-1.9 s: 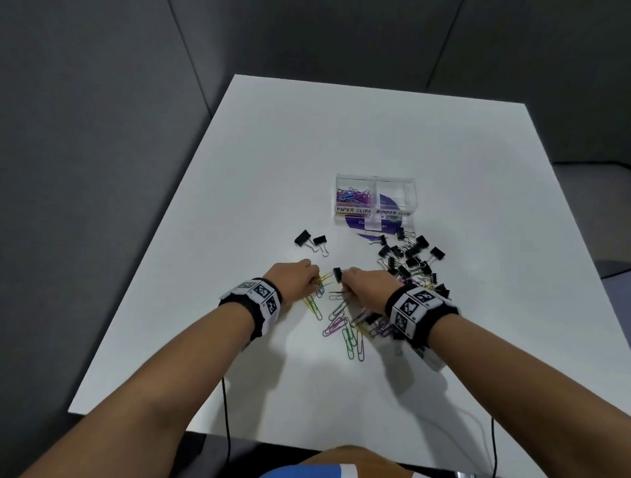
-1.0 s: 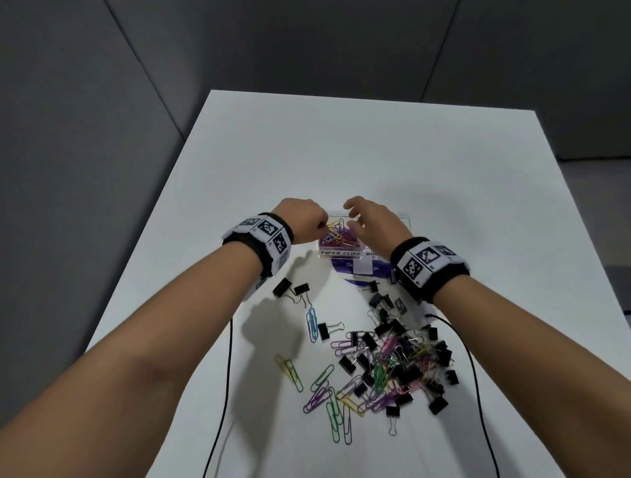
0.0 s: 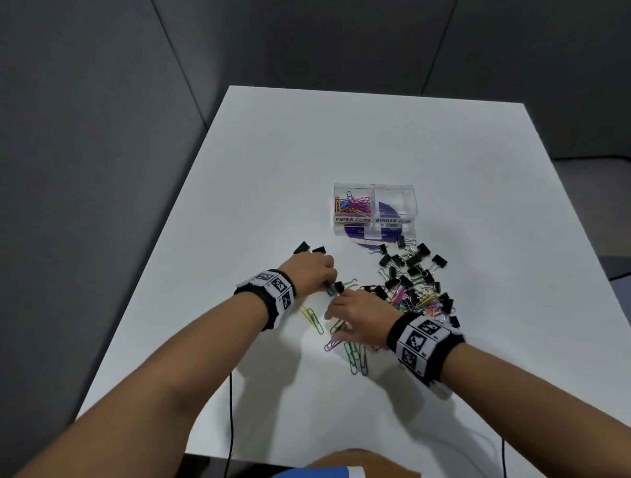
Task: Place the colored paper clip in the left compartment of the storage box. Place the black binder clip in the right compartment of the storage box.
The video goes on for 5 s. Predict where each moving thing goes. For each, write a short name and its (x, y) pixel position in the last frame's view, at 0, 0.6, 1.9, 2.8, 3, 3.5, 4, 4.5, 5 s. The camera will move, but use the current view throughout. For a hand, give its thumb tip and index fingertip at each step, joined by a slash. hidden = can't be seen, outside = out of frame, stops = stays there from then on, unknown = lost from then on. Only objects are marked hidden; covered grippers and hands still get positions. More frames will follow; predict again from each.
lime green paper clip: (314, 320) (314, 320) (313, 318) (327, 273) hidden hidden hidden hidden hidden
magenta paper clip: (332, 344) (330, 311) hidden hidden hidden hidden hidden hidden hidden
purple paper clip: (364, 361) (364, 361) (363, 364) (353, 252) hidden hidden hidden hidden hidden
left hand: (330, 284)/(333, 277) (310, 291)/(310, 287) (314, 317)/(315, 306) (316, 275)/(315, 273) (328, 218)/(329, 220) (339, 189)/(336, 192) (388, 256)/(384, 247) (358, 283)/(359, 272) (327, 263)/(334, 258)
right hand: (337, 342)/(332, 323) (336, 307)/(334, 301) (369, 366)/(346, 348) (361, 252)/(366, 254) (366, 202)/(368, 200) (369, 192)/(364, 185) (427, 265)/(422, 257) (421, 301)/(427, 289) (403, 275)/(407, 270)

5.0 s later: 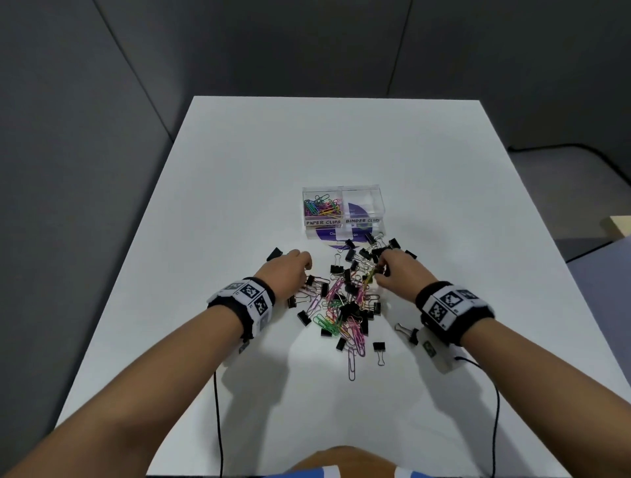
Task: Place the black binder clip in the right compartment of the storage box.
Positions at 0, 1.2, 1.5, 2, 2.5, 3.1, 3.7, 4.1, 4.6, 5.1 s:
black binder clip: hidden (318, 270) (304, 254) stops
left hand: (299, 268)/(306, 262) (309, 262)/(308, 260) (297, 249)/(296, 235) (313, 283)/(315, 270) (308, 271)/(311, 268) (300, 254)/(304, 242) (314, 274)/(309, 270) (295, 259)/(304, 257) (308, 289)/(299, 279) (305, 285)/(302, 283)
right hand: (375, 273)/(379, 268) (384, 263)/(378, 254) (393, 262)/(383, 262) (375, 270)/(367, 264) (376, 273)/(373, 271) (375, 258)/(371, 253) (362, 273)/(362, 270) (361, 273)/(361, 267) (366, 264)/(371, 269) (366, 264)/(368, 272)

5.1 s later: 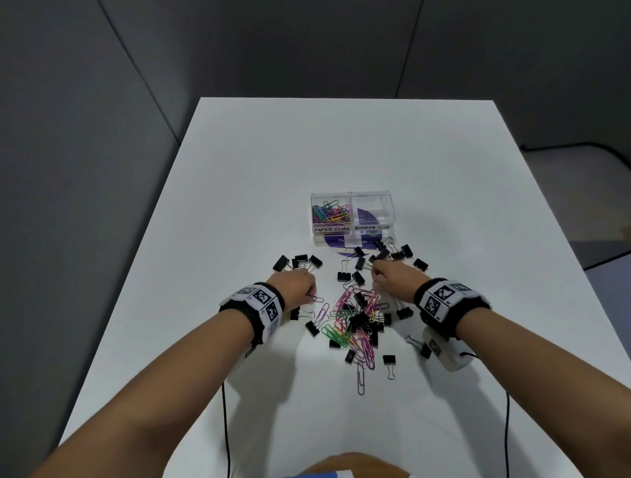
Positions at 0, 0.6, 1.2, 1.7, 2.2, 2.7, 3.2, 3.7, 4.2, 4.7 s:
left hand: (313, 294)/(310, 291) (299, 283)/(303, 285) (259, 298)/(259, 290) (282, 282)/(276, 282) (329, 279)/(327, 278) (342, 281)/(332, 279) (313, 266)/(310, 270) (306, 236)/(297, 237) (289, 203)/(300, 194) (330, 207)/(345, 197)
right hand: (376, 273)/(378, 281) (364, 283)/(366, 284) (364, 297)/(365, 289) (370, 288)/(373, 289) (377, 265)/(378, 269) (376, 309)/(370, 303) (366, 297)/(369, 291) (351, 210)/(352, 210) (333, 206)/(321, 191) (374, 268)/(367, 262)

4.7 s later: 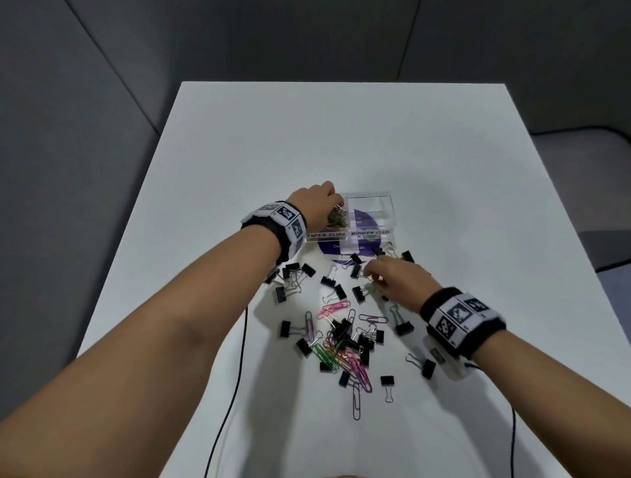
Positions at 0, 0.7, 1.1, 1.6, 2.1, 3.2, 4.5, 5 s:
pink paper clips: (334, 309) (334, 309) (334, 309) (334, 309) (344, 306) (316, 321) hidden hidden
left hand: (323, 211)/(340, 198) (316, 329)/(317, 321) (316, 301)/(319, 300) (341, 326)/(341, 302) (344, 306)/(342, 294) (316, 293)/(320, 289) (300, 316)/(318, 308) (330, 341)/(324, 333)
right hand: (371, 280)/(364, 271) (370, 317)/(373, 315) (372, 312)/(374, 321) (364, 310)/(363, 303) (362, 326)/(358, 321) (353, 326)/(350, 319) (364, 359)/(362, 353) (357, 358)/(372, 351)

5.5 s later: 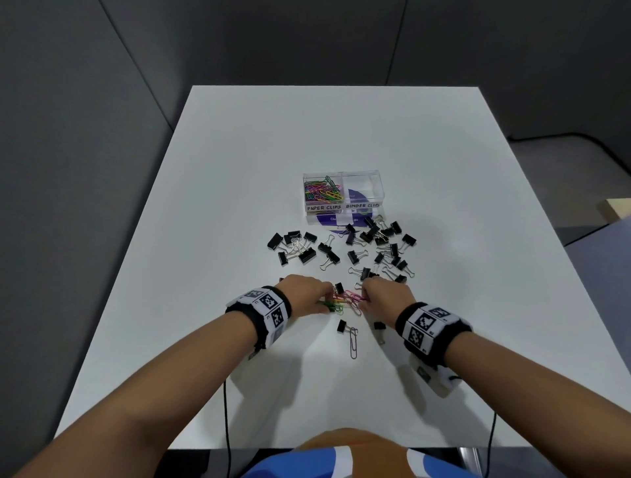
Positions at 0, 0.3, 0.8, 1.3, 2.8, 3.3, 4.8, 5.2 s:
bunch of green paper clips: (331, 305) (333, 298) (322, 290) hidden hidden hidden hidden hidden
bunch of pink paper clips: (354, 299) (350, 297) (355, 285) hidden hidden hidden hidden hidden
left hand: (331, 306)/(327, 295) (330, 297)/(325, 290) (323, 290)/(323, 282) (324, 286)/(309, 288) (335, 301)/(345, 288) (336, 289)/(334, 284) (337, 181)/(333, 177) (333, 187)/(341, 176)
right hand: (360, 297)/(367, 295) (360, 292)/(363, 287) (360, 288)/(362, 283) (368, 290)/(377, 293) (355, 349)/(349, 333) (358, 322)/(362, 318) (378, 204)/(372, 201) (402, 229)/(407, 219)

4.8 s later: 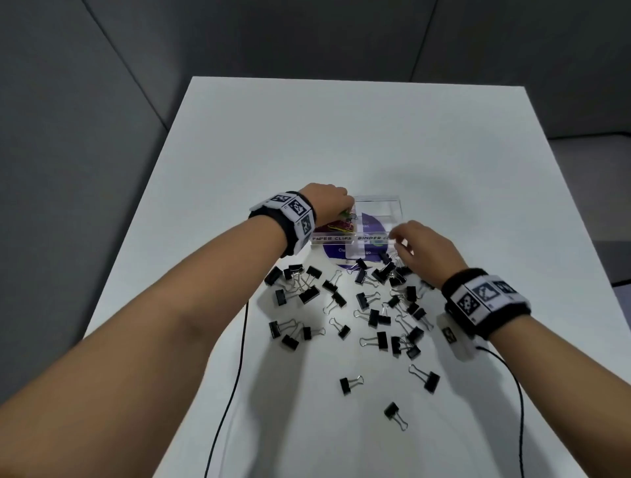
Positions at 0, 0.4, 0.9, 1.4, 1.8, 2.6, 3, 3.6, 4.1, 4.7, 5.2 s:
black binder clip: (392, 411) (392, 411) (392, 411) (392, 411) (383, 363) hidden hidden hidden hidden hidden hidden
bunch of black binder clips: hidden hidden hidden hidden hidden hidden (312, 298) (313, 296) (310, 282) (376, 201) (386, 222)
bunch of black binder clips: hidden hidden hidden hidden hidden (427, 373) (430, 341) (420, 323) (427, 261) (373, 222) hidden
left hand: (349, 210)/(345, 202) (344, 217)/(354, 202) (298, 285)/(293, 257) (303, 343)/(300, 296) (326, 338)/(320, 305) (326, 340)/(321, 311) (320, 326)/(312, 318) (319, 308)/(309, 288) (310, 290)/(307, 277) (364, 201)/(367, 189) (385, 231)/(385, 229)
right hand: (396, 241)/(389, 235) (422, 269)/(429, 255) (385, 312)/(400, 272) (400, 408)/(394, 364) (379, 359)/(382, 353) (427, 379)/(432, 364) (437, 349)/(434, 335) (408, 340)/(420, 321) (417, 268)/(419, 258) (402, 207)/(399, 198) (403, 264)/(392, 251)

